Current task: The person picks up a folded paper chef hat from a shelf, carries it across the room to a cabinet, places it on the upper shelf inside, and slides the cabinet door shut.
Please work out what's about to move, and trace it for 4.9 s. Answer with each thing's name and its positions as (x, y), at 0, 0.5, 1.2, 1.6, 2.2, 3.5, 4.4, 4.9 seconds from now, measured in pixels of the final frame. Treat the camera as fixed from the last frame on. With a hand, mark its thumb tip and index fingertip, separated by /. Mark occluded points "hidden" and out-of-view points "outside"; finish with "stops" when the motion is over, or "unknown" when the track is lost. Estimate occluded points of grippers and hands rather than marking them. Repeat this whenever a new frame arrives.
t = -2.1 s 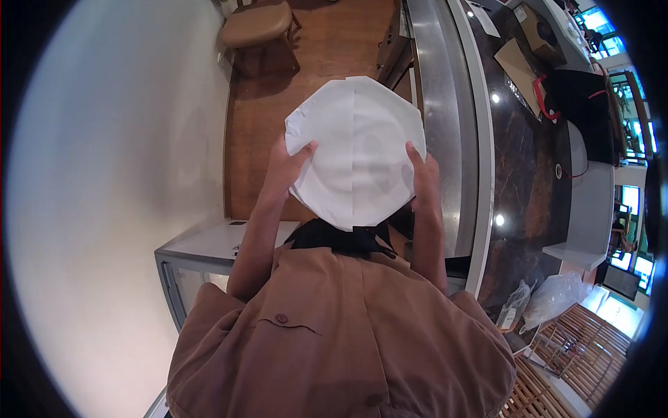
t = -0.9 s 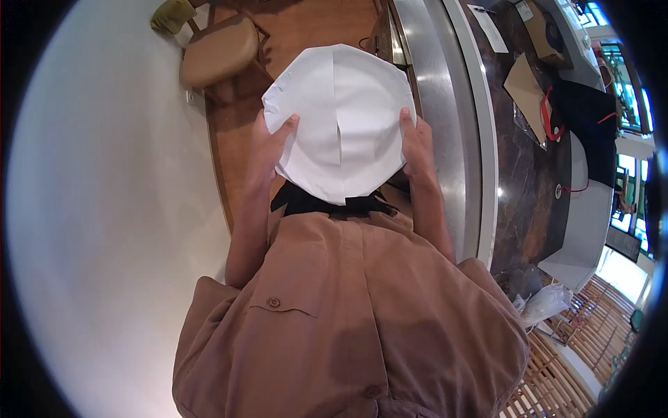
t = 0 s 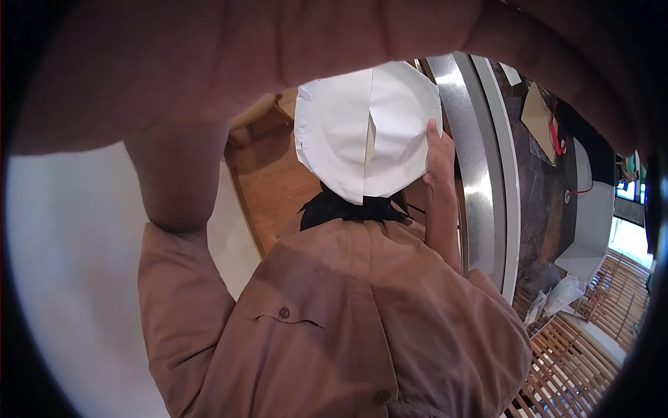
white folded paper chef hat: (368, 130) (366, 68) (379, 22) outside outside (362, 35) (378, 40) (384, 47)
right hand: (432, 118)/(418, 119) (422, 58)/(410, 65) (410, 22)/(409, 26) (395, 3)/(399, 6) outside/(393, 3) (381, 40)/(383, 40) (393, 50)/(394, 52) (395, 58)/(397, 60)

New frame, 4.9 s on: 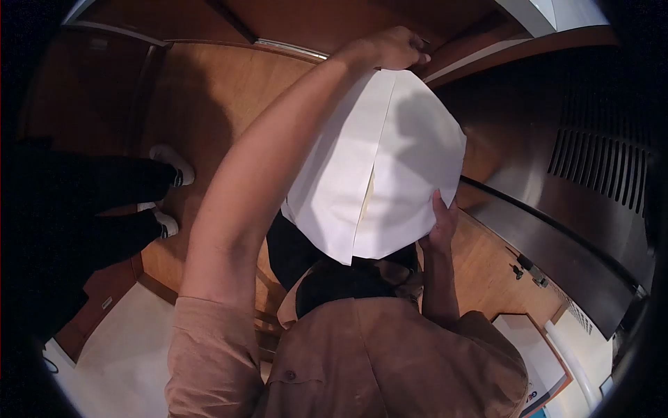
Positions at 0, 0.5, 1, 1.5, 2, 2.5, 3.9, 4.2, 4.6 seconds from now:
white folded paper chef hat: (373, 165) (385, 168) (388, 166) (385, 164) (388, 164) (399, 165) (406, 196) (412, 107) (408, 76)
brown wooden sliding cabinet door: (339, 19) (354, 24) (355, 24) (319, 20) (256, 14) outside outside stops
left hand: (430, 55)/(422, 43) (429, 59)/(426, 50) (433, 55)/(424, 50) (408, 39)/(394, 33) (346, 26)/(336, 20) (295, 13)/(290, 13) (346, 175)/(346, 158) (334, 225)/(332, 211) (330, 269)/(326, 255)
right hand: (436, 188)/(433, 172) (435, 192)/(431, 179) (434, 194)/(430, 182) (436, 193)/(434, 180) (442, 196)/(441, 181) (447, 198)/(445, 181) (413, 211)/(418, 191) (415, 142)/(417, 128) (403, 105)/(416, 95)

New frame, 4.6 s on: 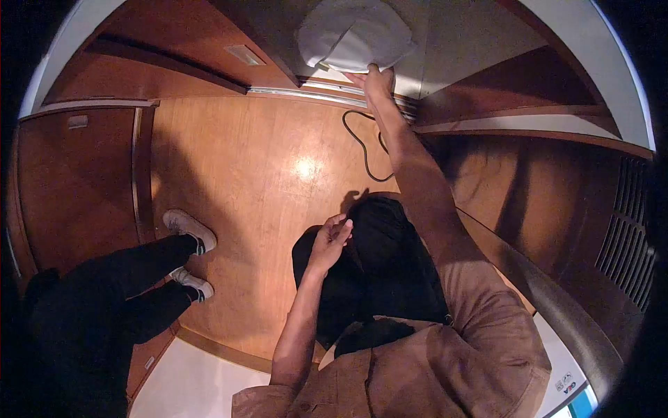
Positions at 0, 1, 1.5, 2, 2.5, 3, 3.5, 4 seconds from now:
white folded paper chef hat: (355, 34) (365, 14) (366, 13) (366, 12) (370, 13) (370, 13) (375, 3) (375, 3)
brown wooden sliding cabinet door: (200, 42) (200, 42) (200, 42) (200, 42) (200, 42) (200, 42) (200, 42) (218, 19)
left hand: (351, 219)/(346, 214) (351, 165)/(344, 160) (348, 161)/(342, 157) (341, 164)/(333, 160) (339, 162)/(332, 159) (342, 161)/(333, 158) (302, 57)/(279, 52) (297, 9)/(276, 15)
right hand: (366, 62)/(376, 53) (351, 57)/(368, 46) (360, 42)/(381, 41) (367, 33)/(377, 30) (370, 30)/(406, 50) (331, 33)/(354, 15) (357, 108)/(370, 92) (430, 155)/(434, 149)

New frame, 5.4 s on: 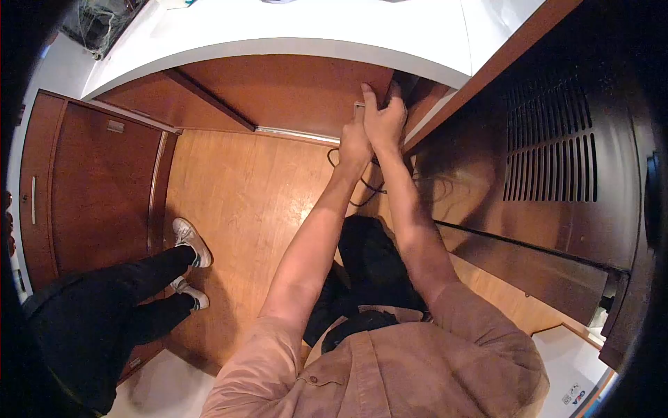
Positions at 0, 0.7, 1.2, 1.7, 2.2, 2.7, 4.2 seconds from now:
left hand: (375, 117)/(367, 110) (386, 129)/(382, 120) (372, 160)/(361, 139) (324, 265)/(316, 252) outside unknown
right hand: (363, 83)/(378, 79) (363, 116)/(401, 100) (363, 174)/(393, 148) (409, 229)/(416, 208) outside unknown

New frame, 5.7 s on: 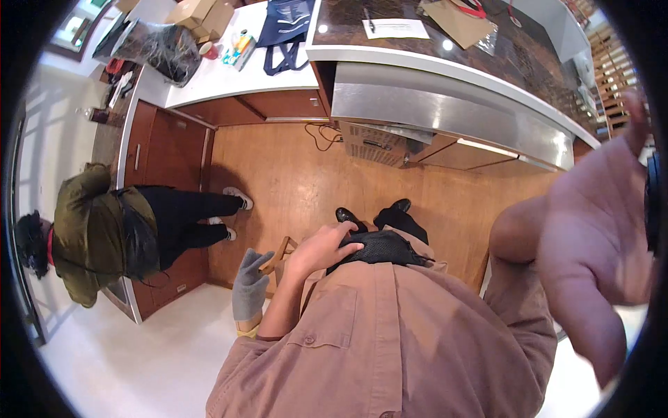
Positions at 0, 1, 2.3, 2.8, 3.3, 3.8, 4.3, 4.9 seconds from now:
left hand: (360, 243)/(354, 228) (424, 193)/(413, 179) (502, 182)/(495, 179) (545, 206)/(539, 203) (620, 239)/(622, 238) (625, 251)/(627, 247) (622, 262)/(623, 258) (622, 253)/(622, 250)

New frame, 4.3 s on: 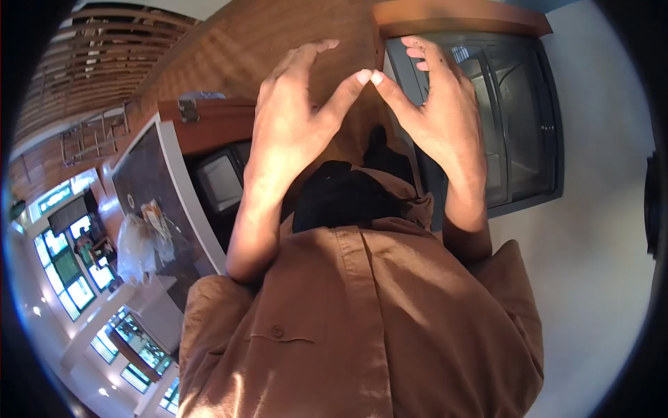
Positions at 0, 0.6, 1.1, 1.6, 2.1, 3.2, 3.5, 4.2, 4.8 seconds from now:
left hand: (363, 76)/(332, 42) outside outside unknown
right hand: (383, 73)/(415, 40) outside outside unknown

